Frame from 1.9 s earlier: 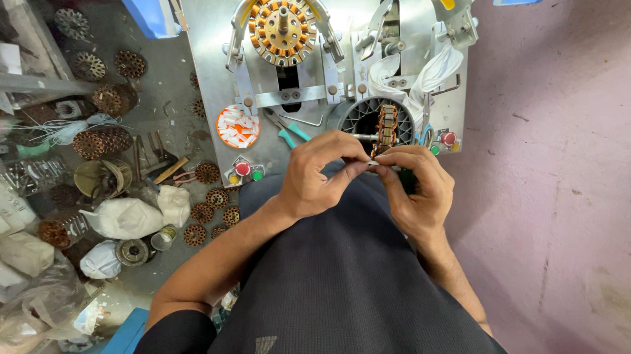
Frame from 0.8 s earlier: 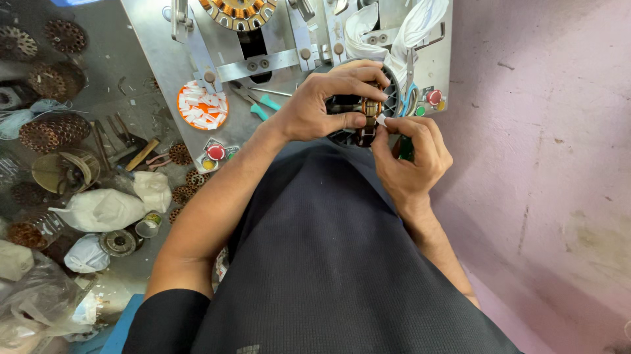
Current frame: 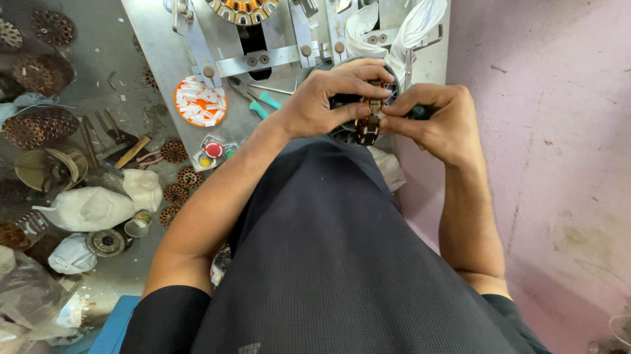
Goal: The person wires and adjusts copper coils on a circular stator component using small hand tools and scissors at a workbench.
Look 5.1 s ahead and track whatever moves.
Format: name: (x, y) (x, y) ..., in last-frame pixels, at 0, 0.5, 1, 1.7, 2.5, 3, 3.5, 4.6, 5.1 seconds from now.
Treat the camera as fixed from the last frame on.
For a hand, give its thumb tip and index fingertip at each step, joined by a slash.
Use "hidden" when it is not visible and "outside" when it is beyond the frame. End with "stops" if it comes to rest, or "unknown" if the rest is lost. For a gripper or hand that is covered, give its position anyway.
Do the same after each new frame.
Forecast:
copper-wound stator with steel shaft: (373, 112) (371, 118) (373, 111) (381, 105) (381, 110) (379, 117) (373, 99) stops
green-handled screwdriver: (417, 113) (419, 113) (430, 111) (432, 153) (461, 114) (454, 82) (513, 127) (471, 134) (450, 135)
left hand: (369, 116)/(386, 95) (365, 136)/(387, 98) (371, 156)/(395, 63) (368, 121)/(387, 72) (370, 112)/(391, 91) (374, 116)/(391, 97) (301, 97)/(295, 92) (203, 96)/(196, 93) (192, 90)/(191, 85)
right hand: (385, 122)/(390, 112) (381, 119)/(387, 110) (415, 111)/(437, 76) (403, 135)/(462, 151) (422, 108)/(487, 107) (418, 89)/(470, 61) (464, 109)/(537, 111) (462, 116)/(485, 102) (328, 151)/(312, 138)

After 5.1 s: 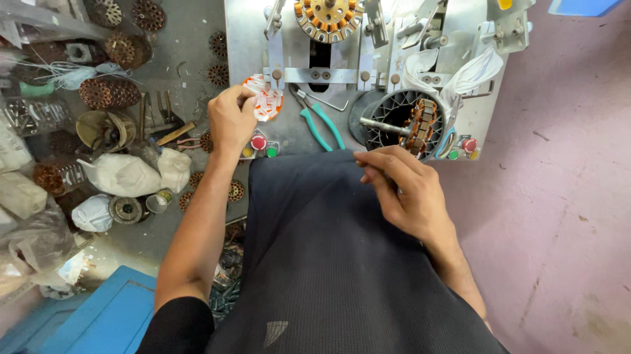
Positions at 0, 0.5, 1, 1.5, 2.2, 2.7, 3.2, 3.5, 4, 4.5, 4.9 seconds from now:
green-handled screwdriver: (486, 175) (468, 174) (451, 172) (444, 183) (467, 152) (459, 149) (483, 156) (474, 172) (446, 179) (485, 142) (466, 126)
small white insulation piece: hidden (387, 152) (426, 147) (427, 146) hidden hidden hidden hidden hidden hidden hidden
left hand: (257, 96)/(257, 92) (379, 152)/(380, 144) (403, 141)/(415, 115) (408, 150)/(431, 131) (411, 147)/(432, 128) (404, 155)/(431, 128) (405, 174)/(444, 96) (403, 170)/(441, 109) (405, 146)/(428, 123) (411, 138)/(434, 116) (410, 142)/(434, 112)
right hand: (371, 167)/(361, 151) (390, 156)/(397, 150) (428, 151)/(437, 148) (426, 151)/(435, 150) (425, 153)/(431, 143) (419, 148)/(427, 139) (495, 151)/(508, 147) (453, 160)/(503, 165) (431, 159)/(460, 184) (452, 134)/(515, 134) (443, 129)/(501, 99)

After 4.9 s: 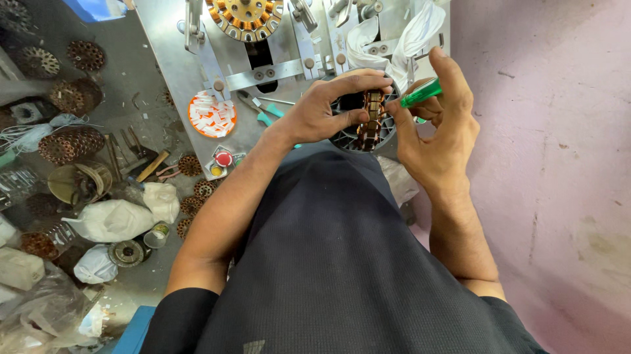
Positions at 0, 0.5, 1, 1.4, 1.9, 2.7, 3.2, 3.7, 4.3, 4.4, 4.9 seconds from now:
copper-wound stator with steel shaft: (372, 118) (371, 119) (361, 109) (361, 109) (361, 109) (361, 109) (361, 109) (369, 117) (370, 116) (369, 118) (365, 114)
green-handled screwdriver: (418, 95) (440, 80) (473, 123) (438, 121) (443, 127) (390, 151) (404, 142) (408, 150) (397, 140) (397, 140) (390, 156)
small white insulation piece: hidden hidden hidden hidden hidden (352, 136) (374, 129) (381, 124) (381, 116) (379, 120) (377, 124)
left hand: (369, 119)/(386, 81) (370, 122)/(382, 76) (292, 106)/(287, 94) (246, 107)/(240, 98) (261, 97)/(257, 94) (344, 140)/(343, 131) (362, 134)/(361, 123) (363, 129)/(389, 100) (369, 120)/(387, 101) (369, 120)/(387, 100) (367, 122)/(381, 116)
right hand: (397, 101)/(447, 59) (407, 93)/(450, 62) (445, 105)/(484, 106) (422, 106)/(419, 99) (422, 113)/(422, 106) (360, 137)/(364, 130) (380, 128)/(388, 121) (384, 128)/(392, 125) (382, 125)/(385, 121) (383, 127)/(385, 123) (382, 129)/(382, 129)

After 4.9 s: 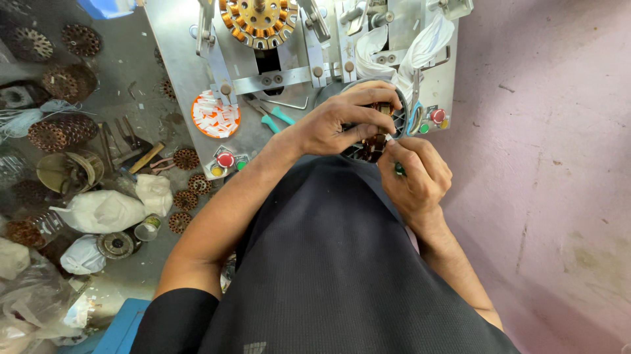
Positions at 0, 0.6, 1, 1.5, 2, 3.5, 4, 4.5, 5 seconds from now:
green-handled screwdriver: (399, 169) (423, 143) (426, 145) (456, 158) (427, 166) (433, 139) (428, 134) (442, 158) (454, 179)
small white insulation piece: (388, 138) (404, 136) (414, 134) (428, 132) (396, 140) hidden hidden hidden hidden
left hand: (379, 135)/(392, 131) (379, 126)/(393, 80) (301, 33)/(212, 8) (302, 33)/outside (291, 53)/(238, 22) (380, 149)/(402, 116) (375, 157)/(402, 112) (374, 177)/(404, 93) (378, 162)/(399, 82)
right hand: (392, 143)/(393, 143) (392, 128)/(402, 125) (393, 132)/(402, 125) (425, 138)/(437, 128) (399, 144)/(408, 142) (398, 148)/(402, 135) (392, 142)/(400, 133) (405, 266)/(409, 261) (463, 178)/(482, 160)

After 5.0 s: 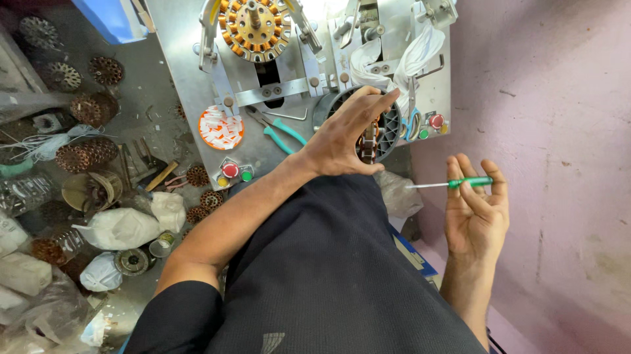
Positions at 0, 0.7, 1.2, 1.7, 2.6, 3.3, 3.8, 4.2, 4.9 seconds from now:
copper-wound stator with steel shaft: (370, 138) (379, 131) (381, 136) (377, 138) (378, 136) (378, 136) (378, 122) stops
green-handled screwdriver: (458, 183) (429, 168) (437, 167) (438, 167) (447, 118) (438, 117) (490, 145) (429, 157) (412, 156)
left hand: (379, 169)/(393, 91) (373, 134)/(391, 107) (377, 145)/(393, 124) (375, 147)/(392, 126) (377, 144)/(391, 105) (376, 143)/(384, 95) (359, 128)/(362, 100) (240, 128)/(233, 118) (224, 123)/(219, 117)
right hand: (467, 182)/(485, 163) (405, 154)/(461, 165) (407, 152)/(450, 171) (408, 155)/(450, 173) (417, 123)/(467, 102) (409, 127)/(449, 94) (454, 133)/(521, 131) (418, 149)/(422, 129) (398, 149)/(398, 130)

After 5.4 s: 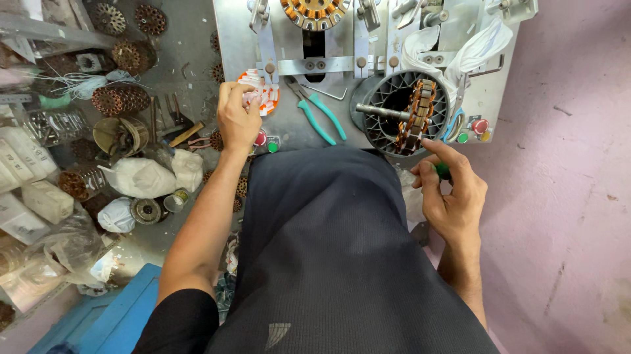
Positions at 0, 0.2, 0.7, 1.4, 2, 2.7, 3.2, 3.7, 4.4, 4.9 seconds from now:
copper-wound stator with steel shaft: (418, 116) (418, 116) (418, 116) (418, 116) (414, 136) (413, 138) (413, 140) (413, 139) (418, 130) (418, 129)
green-handled screwdriver: (440, 170) (434, 174) (443, 178) (432, 166) (446, 172) (444, 164) (465, 151) (466, 141) (480, 180) (425, 183)
small white insulation piece: hidden (283, 95) (411, 149) (407, 152) (425, 141) (423, 142) (424, 147) hidden hidden hidden
left hand: (257, 98)/(251, 88) (285, 103)/(283, 93) (400, 152)/(405, 141) (400, 152)/(403, 142) (401, 140)/(428, 120) (411, 137)/(429, 123) (406, 157)/(433, 123) (407, 157)/(435, 108) (407, 163)/(443, 103) (409, 140)/(430, 121)
right hand: (425, 160)/(429, 141) (416, 164)/(418, 144) (409, 149)/(424, 145) (415, 153)/(421, 146) (426, 146)/(435, 141) (427, 148)/(431, 145) (429, 149)/(435, 139) (426, 142)/(438, 132) (449, 162)/(520, 174) (418, 161)/(440, 185)

